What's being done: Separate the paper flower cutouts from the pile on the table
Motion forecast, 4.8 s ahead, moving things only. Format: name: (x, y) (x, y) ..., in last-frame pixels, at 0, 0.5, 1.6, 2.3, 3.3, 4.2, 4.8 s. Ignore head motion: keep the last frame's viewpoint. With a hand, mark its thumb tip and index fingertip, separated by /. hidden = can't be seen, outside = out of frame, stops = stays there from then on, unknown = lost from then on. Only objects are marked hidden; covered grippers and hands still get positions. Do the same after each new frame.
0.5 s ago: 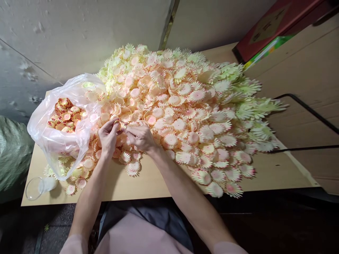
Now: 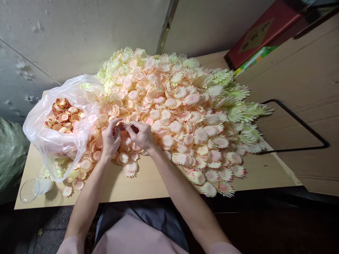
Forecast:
stack of pink-tipped paper flower cutouts: (124, 124) (127, 124) (128, 120) (117, 123) (128, 120) (104, 107) (129, 115)
left hand: (118, 129)/(123, 120) (117, 133)/(128, 123) (125, 133)/(131, 121) (118, 129)/(119, 118) (127, 122)/(125, 120) (103, 111)/(95, 105) (128, 117)/(122, 109)
right hand: (124, 126)/(128, 133) (130, 120)/(136, 131) (129, 119)/(132, 129) (136, 113)/(140, 123) (127, 125)/(126, 126) (99, 182)/(99, 182) (117, 118)/(114, 116)

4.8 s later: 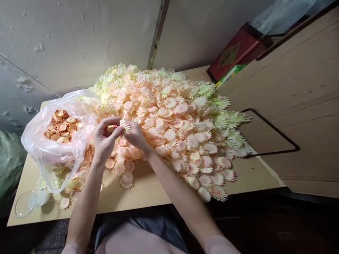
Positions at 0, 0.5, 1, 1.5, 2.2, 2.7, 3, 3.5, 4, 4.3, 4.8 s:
left hand: (123, 128)/(119, 121) (122, 130)/(120, 129) (122, 130)/(121, 130) (122, 131)/(121, 131) (122, 130)/(122, 130) (122, 131)/(122, 132) (122, 131)/(122, 132) (122, 131)/(122, 132) (123, 131)/(125, 133) (123, 131)/(121, 132) (117, 127)/(117, 131)
right hand: (114, 129)/(111, 127) (126, 130)/(127, 127) (125, 131)/(126, 126) (125, 131)/(126, 125) (125, 131)/(126, 125) (125, 131)/(128, 127) (125, 132)/(130, 127) (125, 133)/(130, 127) (124, 133)/(131, 128) (125, 132)/(131, 129) (128, 129)/(136, 124)

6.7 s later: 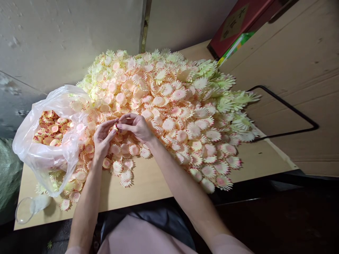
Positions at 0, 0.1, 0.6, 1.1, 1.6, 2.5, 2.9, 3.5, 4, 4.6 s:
left hand: (116, 131)/(113, 122) (116, 131)/(114, 122) (118, 132)/(114, 122) (118, 130)/(116, 122) (116, 129)/(113, 123) (112, 126)/(105, 129) (116, 130)/(116, 124) (118, 129)/(116, 124) (120, 129)/(118, 123) (112, 126)/(109, 121)
right hand: (119, 127)/(120, 122) (119, 127)/(120, 121) (119, 126)/(122, 121) (119, 126)/(123, 123) (120, 123)/(124, 121) (117, 127)/(120, 124) (118, 125)/(116, 128) (123, 120)/(123, 121) (127, 123)/(123, 124) (111, 128)/(118, 123)

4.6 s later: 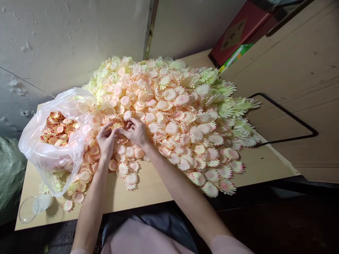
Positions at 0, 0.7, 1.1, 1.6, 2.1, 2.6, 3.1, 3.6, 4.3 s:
stack of pink-tipped paper flower cutouts: (118, 128) (121, 125) (121, 123) (125, 124) (127, 124) (114, 135) (112, 131) (119, 124) (119, 126)
left hand: (117, 128)/(113, 123) (123, 130)/(118, 127) (119, 129)/(118, 124) (125, 130)/(124, 123) (127, 130)/(126, 125) (120, 133)/(120, 129) (117, 131)/(113, 133) (119, 125)/(120, 127) (118, 126)/(118, 129)
right hand: (116, 129)/(123, 125) (125, 121)/(124, 128) (117, 131)/(121, 128) (125, 121)/(126, 127) (128, 120)/(131, 125) (137, 111)/(139, 116) (129, 116)/(129, 121) (126, 125)/(119, 123) (123, 130)/(120, 127)

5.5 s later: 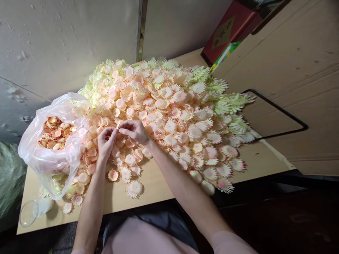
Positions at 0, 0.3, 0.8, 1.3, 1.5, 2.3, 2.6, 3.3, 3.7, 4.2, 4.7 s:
stack of pink-tipped paper flower cutouts: (117, 130) (117, 130) (117, 128) (110, 132) (112, 131) (118, 127) (118, 128) (119, 129) (120, 130) (118, 126) (115, 127)
left hand: (118, 130)/(117, 131) (118, 130)/(118, 132) (116, 131)/(115, 132) (113, 129)/(112, 132) (112, 129)/(113, 130) (115, 130)/(115, 126) (118, 133)/(115, 126) (120, 134)/(116, 125) (123, 136)/(118, 127) (114, 131)/(107, 127) (118, 132)/(111, 127)
right hand: (119, 131)/(119, 130) (119, 131)/(119, 130) (121, 126)/(123, 128) (130, 114)/(129, 116) (121, 127)/(124, 120) (121, 128)/(121, 125) (121, 125)/(124, 122) (121, 128)/(122, 123) (122, 129)/(124, 125) (122, 129)/(124, 124) (122, 130)/(117, 129)

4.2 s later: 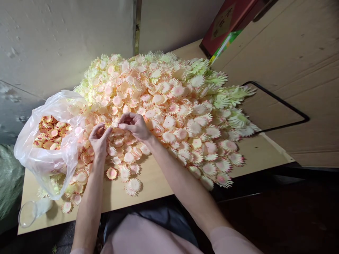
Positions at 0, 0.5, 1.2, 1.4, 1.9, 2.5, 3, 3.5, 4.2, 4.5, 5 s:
left hand: (111, 129)/(104, 126) (115, 130)/(108, 126) (112, 127)/(106, 123) (112, 128)/(107, 124) (119, 130)/(114, 127) (122, 131)/(119, 124) (125, 134)/(117, 123) (116, 130)/(107, 123) (118, 132)/(112, 123) stops
right hand: (119, 127)/(121, 122) (119, 127)/(114, 127) (115, 132)/(119, 133) (116, 132)/(121, 134) (123, 118)/(124, 124) (119, 119)/(120, 123) (120, 115)/(122, 109) (117, 123)/(117, 118) (117, 127)/(117, 121) stops

